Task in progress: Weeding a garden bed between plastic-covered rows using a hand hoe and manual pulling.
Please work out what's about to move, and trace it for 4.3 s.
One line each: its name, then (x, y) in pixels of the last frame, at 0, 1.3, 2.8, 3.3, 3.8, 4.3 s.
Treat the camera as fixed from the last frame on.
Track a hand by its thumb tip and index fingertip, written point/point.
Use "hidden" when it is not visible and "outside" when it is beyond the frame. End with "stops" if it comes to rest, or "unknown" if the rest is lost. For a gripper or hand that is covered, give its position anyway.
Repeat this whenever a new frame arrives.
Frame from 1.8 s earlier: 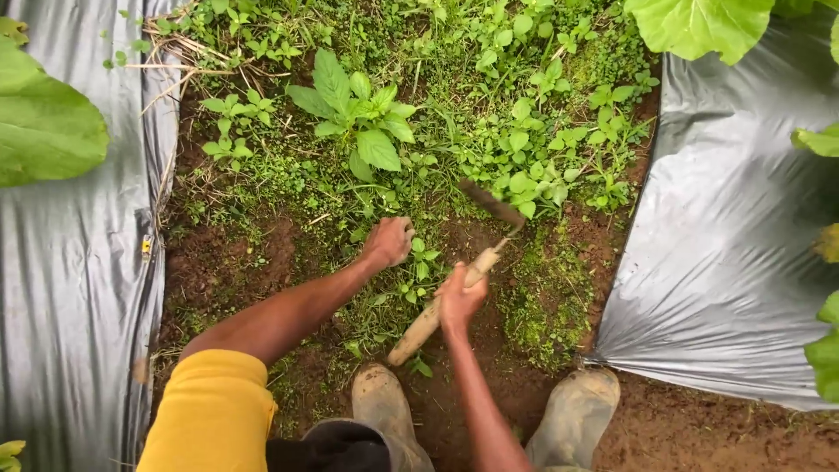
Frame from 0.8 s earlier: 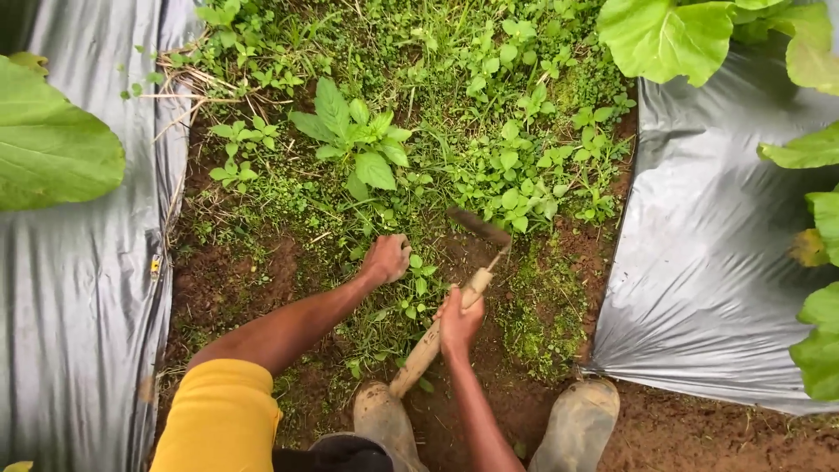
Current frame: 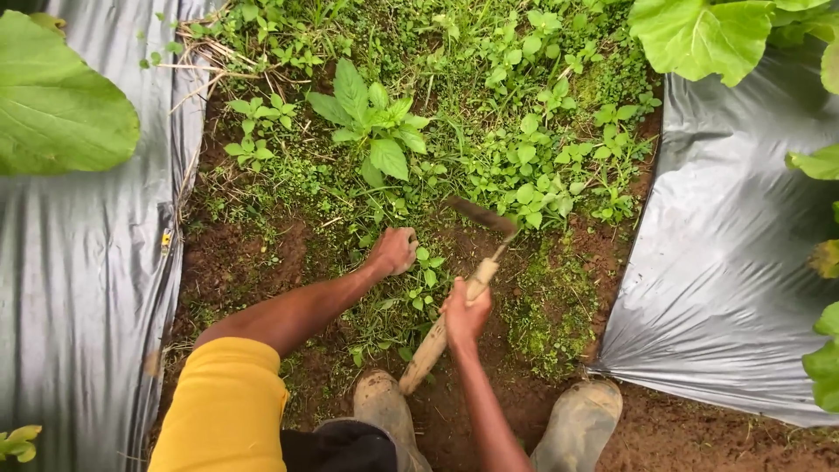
hand hoe with wooden handle: (469, 291) (461, 280) (454, 266) (453, 268) (436, 299) (438, 303)
left hand: (417, 250)/(414, 251) (403, 239)/(380, 230) (393, 241)/(390, 240) (402, 243)/(394, 247) (394, 246)/(392, 251) (390, 254)/(391, 262)
right hand: (460, 282)/(462, 281) (450, 270)/(452, 273) (442, 265)/(442, 263) (442, 267)/(441, 266) (426, 286)/(425, 289) (428, 296)/(427, 297)

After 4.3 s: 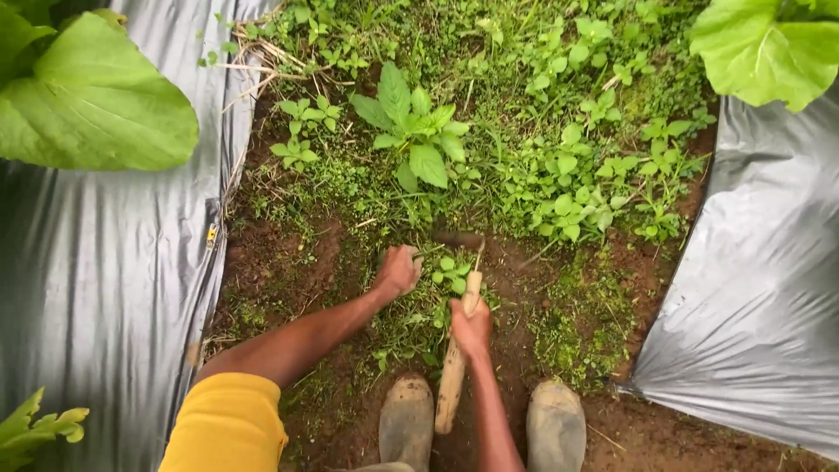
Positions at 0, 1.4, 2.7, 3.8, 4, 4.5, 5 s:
hand hoe with wooden handle: (465, 311) (499, 312) (480, 333) (469, 322) (485, 304) (483, 302) (484, 295)
left hand: (419, 258)/(420, 266) (462, 263)/(460, 264) (452, 287)/(460, 286) (421, 267)/(425, 267) (422, 269)/(421, 265) (421, 264)/(419, 271) (421, 269)/(422, 274)
right hand: (455, 302)/(455, 303) (486, 303)/(488, 308) (474, 318)/(470, 323) (461, 307)/(458, 315) (479, 285)/(474, 294) (474, 288)/(470, 295) (477, 282)/(472, 284)

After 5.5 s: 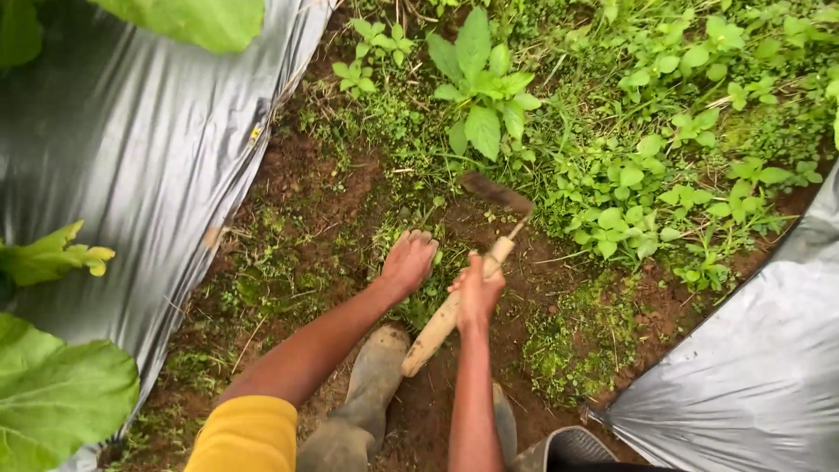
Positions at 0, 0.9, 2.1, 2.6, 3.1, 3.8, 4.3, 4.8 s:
hand hoe with wooden handle: (481, 273) (509, 283) (428, 252) (454, 249) (488, 260) (471, 248) (469, 240) (472, 255)
left hand: (427, 258)/(429, 252) (455, 224)/(472, 204) (407, 166)/(410, 166) (399, 183)/(403, 184) (409, 239)/(412, 241) (451, 190)/(462, 171) (446, 193)/(448, 189) (427, 190)/(445, 182)
right hand: (473, 256)/(469, 257) (501, 264)/(498, 275) (422, 234)/(417, 237) (452, 230)/(447, 232) (491, 238)/(488, 238) (466, 229)/(465, 235) (464, 226)/(461, 230) (470, 241)/(467, 243)

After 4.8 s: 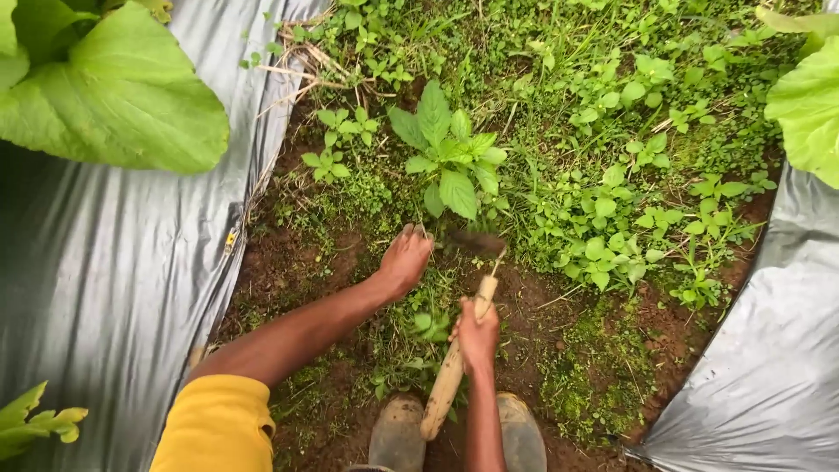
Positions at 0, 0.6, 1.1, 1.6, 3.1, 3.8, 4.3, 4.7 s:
hand hoe with wooden handle: (473, 316) (482, 312) (480, 317) (467, 320) (484, 318) (392, 299) (395, 304) (407, 303)
left hand: (412, 257)/(428, 245) (409, 296)/(413, 295) (436, 265)/(445, 242) (437, 266)/(428, 252) (423, 326)/(424, 327) (386, 239)/(387, 240) (372, 251)/(382, 244) (369, 263)/(378, 259)
right hand: (468, 302)/(465, 304) (471, 297)/(468, 298) (474, 305)/(472, 307) (459, 308)/(455, 312) (478, 299)/(475, 307) (411, 264)/(390, 286) (412, 267)/(390, 290) (425, 272)/(405, 296)

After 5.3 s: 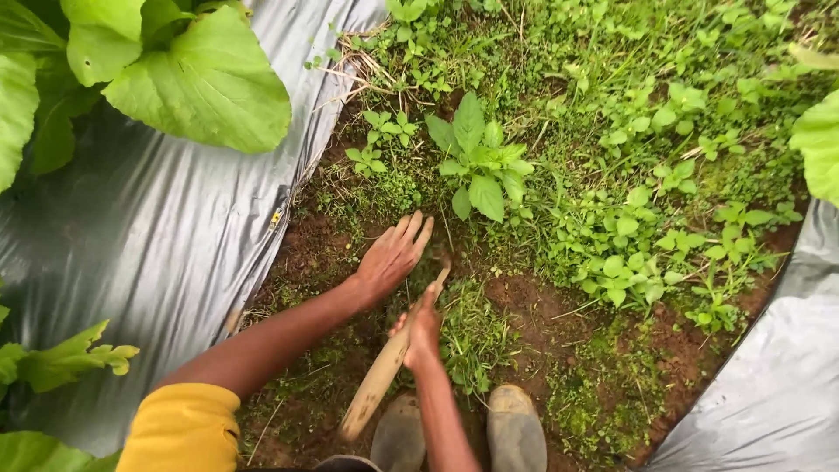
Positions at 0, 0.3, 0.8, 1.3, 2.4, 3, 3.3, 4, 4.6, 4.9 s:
hand hoe with wooden handle: (418, 315) (419, 315) (409, 328) (426, 320) (458, 311) (466, 323) (465, 324) (454, 282) (409, 282) (415, 272)
left hand: (402, 250)/(427, 224) (401, 245)/(425, 217) (402, 254)/(420, 247) (396, 255)/(405, 254) (420, 249)/(423, 254) (406, 265)/(410, 268) (404, 269)/(410, 272) (422, 295)/(420, 296) (377, 243)/(381, 248) (384, 221)/(401, 195)
right hand: (436, 286)/(410, 305) (439, 277)/(416, 299) (424, 298)/(402, 313) (447, 300)/(427, 308) (482, 296)/(465, 306) (464, 302)/(461, 307) (460, 304)/(459, 309) (461, 255)/(446, 269) (421, 249)/(401, 271) (427, 235)/(410, 260)

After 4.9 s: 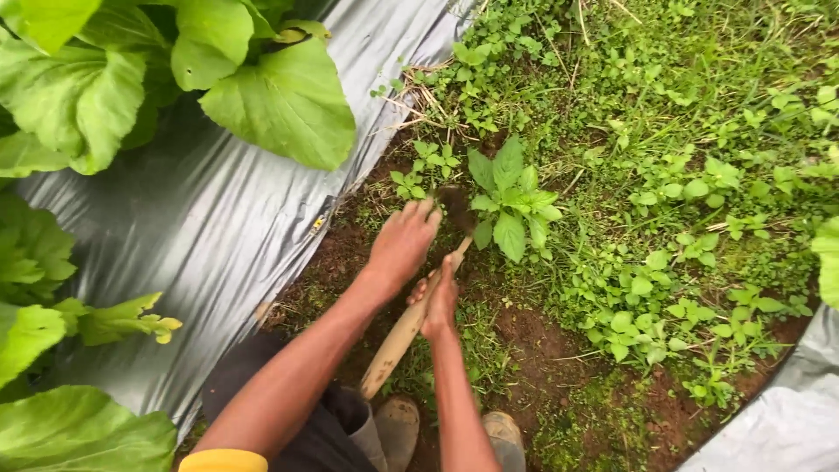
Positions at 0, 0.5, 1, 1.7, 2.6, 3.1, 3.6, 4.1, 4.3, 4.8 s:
hand hoe with wooden handle: (433, 290) (440, 297) (444, 284) (451, 291) (466, 293) (458, 291) (445, 292) (445, 294) (443, 297) (436, 307)
left hand: (413, 238)/(434, 217) (421, 239)/(428, 223) (419, 234)/(424, 236) (413, 216)/(414, 203) (405, 220)/(414, 202) (414, 226)/(419, 203) (412, 223)/(418, 198) (404, 215)/(417, 191) (406, 210)/(418, 197) (400, 215)/(413, 206)
right hand: (450, 258)/(430, 277) (449, 269)/(433, 290) (456, 257)/(437, 273) (461, 266)/(445, 281) (469, 270)/(459, 282) (458, 270)/(451, 285) (448, 270)/(435, 286) (452, 273)/(438, 286) (451, 274)/(435, 290) (441, 283)/(428, 301)

